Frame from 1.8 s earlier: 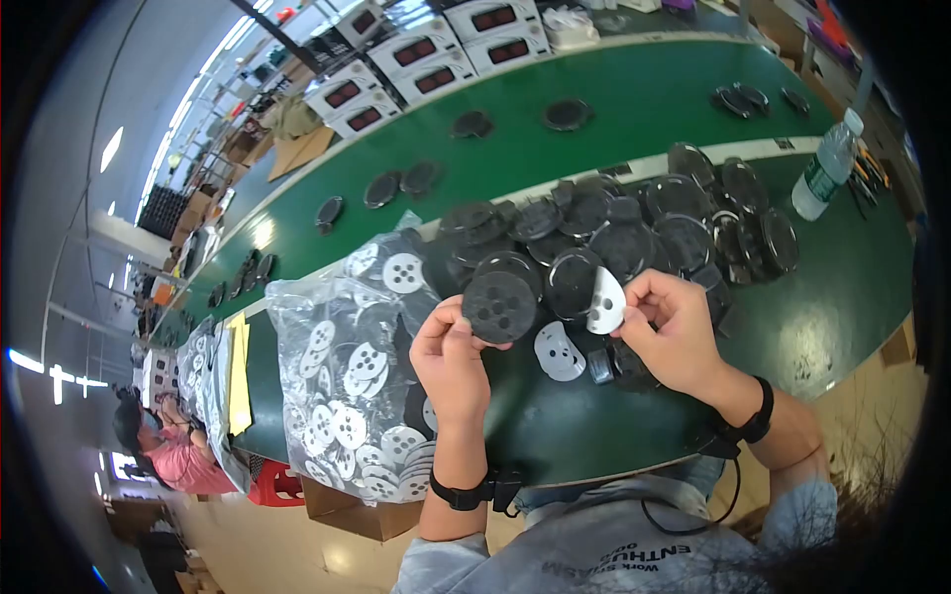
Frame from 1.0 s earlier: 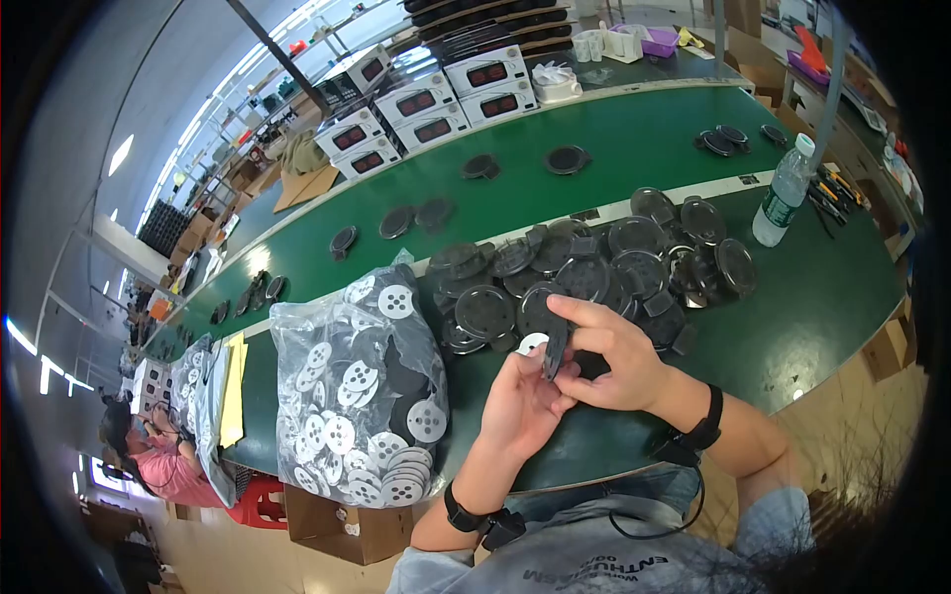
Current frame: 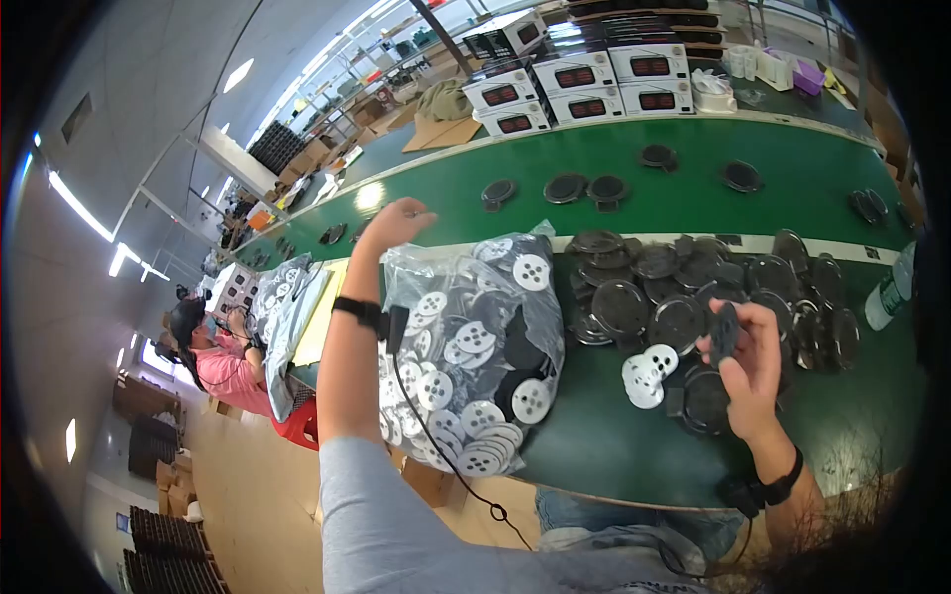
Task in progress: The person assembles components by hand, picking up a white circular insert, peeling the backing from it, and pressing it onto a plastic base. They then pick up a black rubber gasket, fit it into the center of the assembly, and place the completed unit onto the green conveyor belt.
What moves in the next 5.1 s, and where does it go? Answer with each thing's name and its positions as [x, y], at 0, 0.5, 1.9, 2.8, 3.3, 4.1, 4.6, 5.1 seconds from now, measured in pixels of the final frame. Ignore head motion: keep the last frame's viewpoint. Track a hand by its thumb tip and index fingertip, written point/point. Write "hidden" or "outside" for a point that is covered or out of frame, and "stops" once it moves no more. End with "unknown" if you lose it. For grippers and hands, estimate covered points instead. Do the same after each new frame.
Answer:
black round rubber pad: [725, 333] [727, 337] [708, 362] [696, 365] [727, 333] [700, 353] [693, 353] [700, 335]
smoky translucent plastic base: [597, 242] [597, 242] [574, 300] [638, 370] [658, 339] [635, 326] [635, 318] [649, 334]
left hand: [433, 219]/[422, 214] [540, 213]/[541, 194] [554, 327]/[549, 304] [628, 354]/[609, 343] [648, 344]/[629, 296] [651, 338]/[634, 300] [638, 336]/[609, 295] [645, 340]/[622, 302]
right hand: [723, 361]/[733, 308] [719, 373]/[743, 315] [692, 386]/[710, 336] [696, 392]/[703, 343] [735, 349]/[731, 315] [698, 383]/[704, 336] [693, 380]/[697, 336] [702, 362]/[705, 321]

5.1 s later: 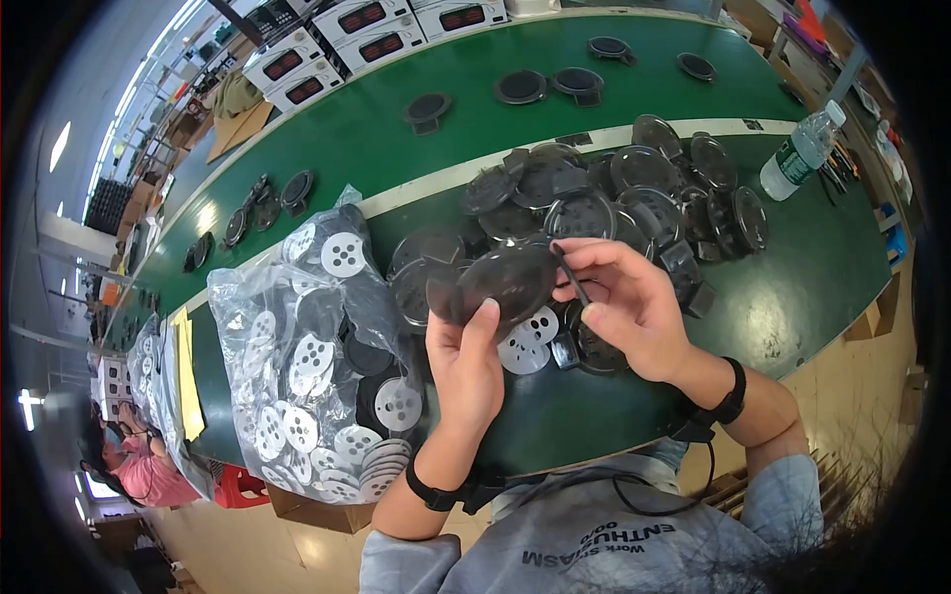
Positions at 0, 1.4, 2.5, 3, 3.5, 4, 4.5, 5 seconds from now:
black round rubber pad: [571, 278] [508, 287] [550, 303] [563, 300] [563, 295] [577, 305] [586, 335] [526, 132]
smoky translucent plastic base: [502, 287] [493, 292] [546, 303] [562, 300] [563, 296] [575, 303] [583, 331] [526, 134]
left hand: [497, 303]/[453, 262] [563, 345]/[527, 290] [530, 320]/[522, 295] [520, 311]/[522, 290] [547, 324]/[522, 283] [533, 322]/[511, 297] [543, 341]/[528, 314] [351, 390]/[339, 370]
right hand: [584, 313]/[572, 258] [567, 329]/[557, 290] [587, 284]/[573, 246] [577, 290]/[565, 252] [575, 316]/[550, 251] [574, 318]/[556, 269] [577, 322]/[574, 306] [542, 108]/[554, 127]

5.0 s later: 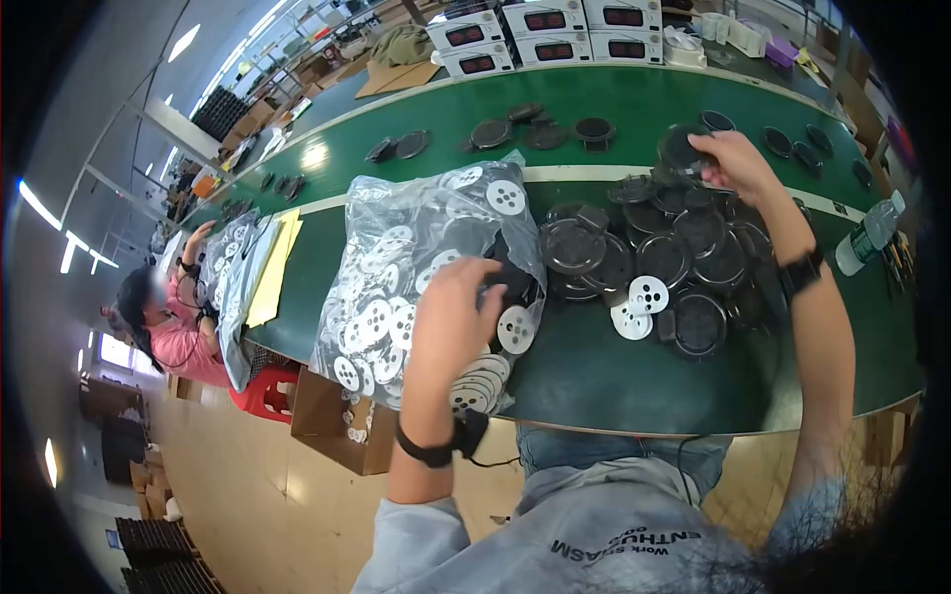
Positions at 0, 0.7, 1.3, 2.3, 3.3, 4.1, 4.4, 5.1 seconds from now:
black round rubber pad: [684, 147] [808, 169] stops
smoky translucent plastic base: [684, 148] [808, 169] stops
black round rubber pad: hidden [471, 248] [694, 251] [684, 261] stops
white perforated backing paper: hidden [453, 256] [678, 261] [664, 277] stops
left hand: [499, 290]/[495, 270] [441, 253]/[449, 260] [670, 270]/[678, 261] [672, 285]/[670, 277] [676, 285]/[676, 278] [673, 285]/[674, 275] [678, 291]/[678, 282] [676, 291]/[677, 284]
right hand: [692, 138]/[696, 154] [736, 216]/[735, 200] [701, 280]/[707, 255] [697, 285]/[696, 274] [699, 290]/[700, 277] [699, 291]/[698, 275] [702, 287]/[701, 280] [700, 290]/[704, 282]

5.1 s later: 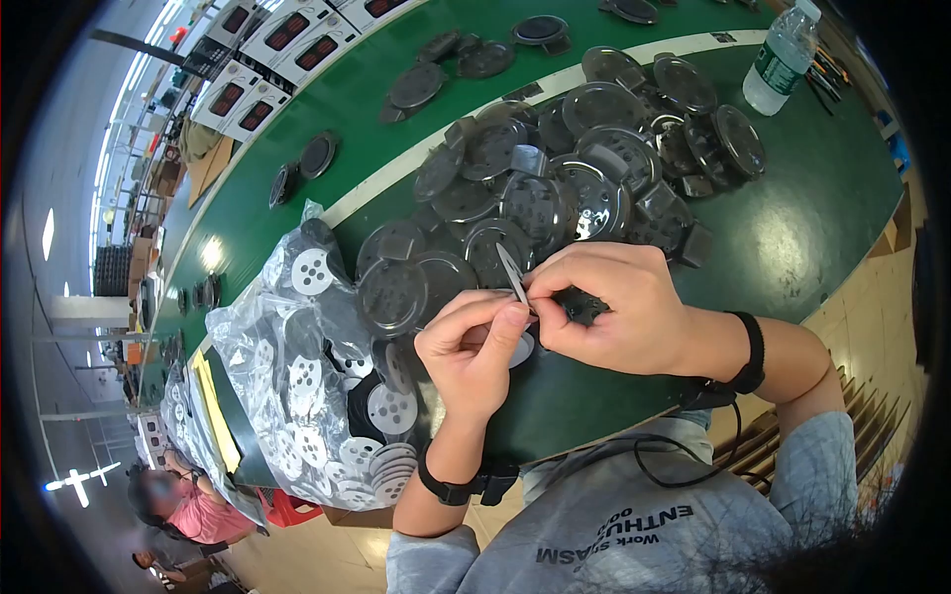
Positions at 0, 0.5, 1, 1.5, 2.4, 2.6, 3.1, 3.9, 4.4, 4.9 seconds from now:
black round rubber pad: [511, 275] [507, 273] [519, 271] [374, 307] [585, 364] [631, 351] [657, 286] [706, 356] [768, 279] [736, 297]
white perforated backing paper: [511, 275] [506, 272] [519, 270] [543, 258] [464, 320] stops
smoky translucent plastic base: [416, 86] [416, 86] [416, 86] [416, 86] [416, 86] [521, 23] [483, 48] hidden hidden hidden
smoky translucent plastic base: [486, 59] [486, 59] [486, 59] [486, 59] [486, 59] [486, 59] [486, 59] [486, 59] outside outside
smoky translucent plastic base: [440, 46] [440, 46] [440, 46] [440, 46] [440, 46] [440, 46] [440, 46] outside outside outside
left hand: [519, 312]/[518, 300] [513, 310]/[511, 298] [529, 305]/[524, 292] [341, 331]/[353, 328] [515, 243]/[540, 167] [534, 36]/[501, 5] [498, 32]/[493, 38] [604, 7]/outside [604, 19]/outside outside
right hand: [547, 302]/[547, 291] [547, 307]/[539, 295] [545, 306]/[555, 293] [566, 285]/[573, 275] [579, 355]/[568, 375] [647, 364]/[622, 361] [671, 289]/[645, 296] [739, 358]/[691, 366] [811, 276]/[732, 289] [764, 285]/[702, 312]

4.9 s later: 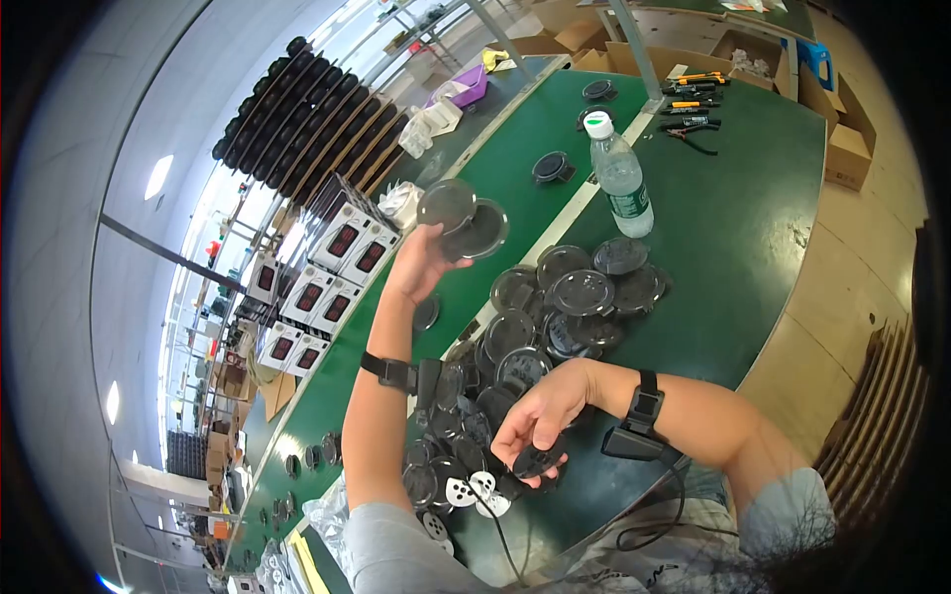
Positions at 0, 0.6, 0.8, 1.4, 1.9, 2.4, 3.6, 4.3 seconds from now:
black round rubber pad: [536, 459] [539, 497] [539, 495] [536, 507] [525, 509] [517, 493] [519, 506] [450, 503]
smoky translucent plastic base: [478, 229] [514, 203] stops
smoky translucent plastic base: [447, 208] [461, 213] [455, 222] [529, 272] hidden hidden hidden hidden
smoky translucent plastic base: hidden hidden hidden [406, 322] [406, 322] [426, 296] [391, 336] [364, 509]
left hand: [438, 223]/[456, 215] [457, 235]/[459, 236] [452, 244]/[457, 251] [486, 346]/[485, 307] [412, 443]/[407, 425] [442, 308]/[429, 283] [431, 357]/[412, 369] [396, 500]/[367, 479]
right hand: [539, 452]/[528, 469] [543, 500]/[532, 506] [541, 500]/[531, 507] [550, 509]/[539, 508] [541, 520]/[527, 515] [529, 506]/[518, 502] [528, 515]/[524, 508] [453, 503]/[443, 489]

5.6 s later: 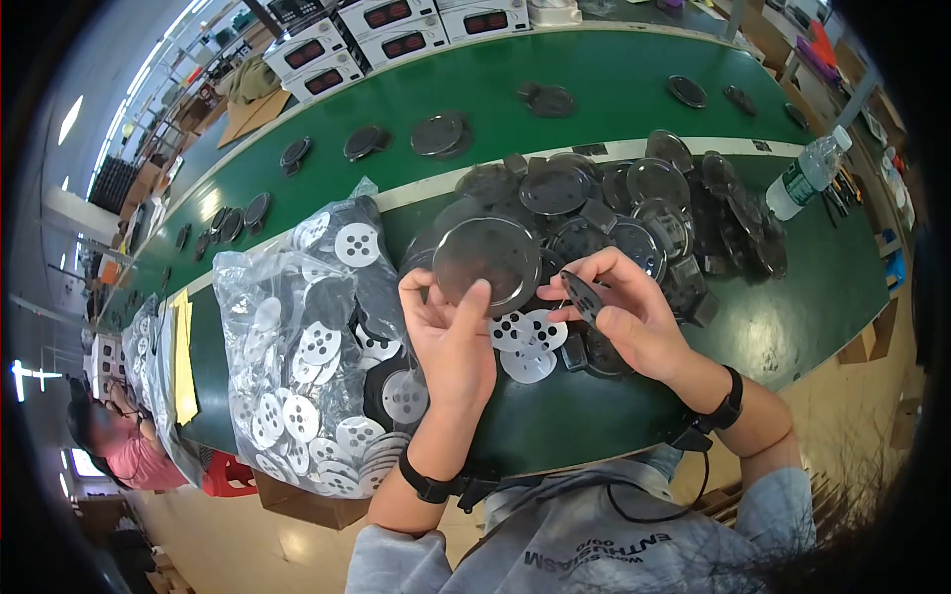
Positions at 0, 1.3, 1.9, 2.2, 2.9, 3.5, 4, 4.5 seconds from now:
black round rubber pad: [582, 298] [585, 289] [631, 239] [571, 277] [566, 273] [564, 277] [565, 279] [562, 290]
smoky translucent plastic base: [486, 266] [539, 292] [514, 281] [537, 277] [529, 290] [524, 290] [539, 279] [569, 281]
left hand: [482, 286]/[434, 261] [541, 311]/[524, 300] [515, 293]/[508, 312] [532, 305]/[525, 309] [540, 313]/[530, 306] [541, 316]/[533, 304] [536, 315]/[527, 306] [543, 307]/[513, 308]
right hand: [595, 316]/[578, 281] [598, 324]/[584, 266] [644, 276]/[636, 203] [586, 325]/[580, 259] [588, 301]/[579, 270] [583, 306]/[578, 272] [574, 329]/[570, 277] [586, 315]/[589, 254]

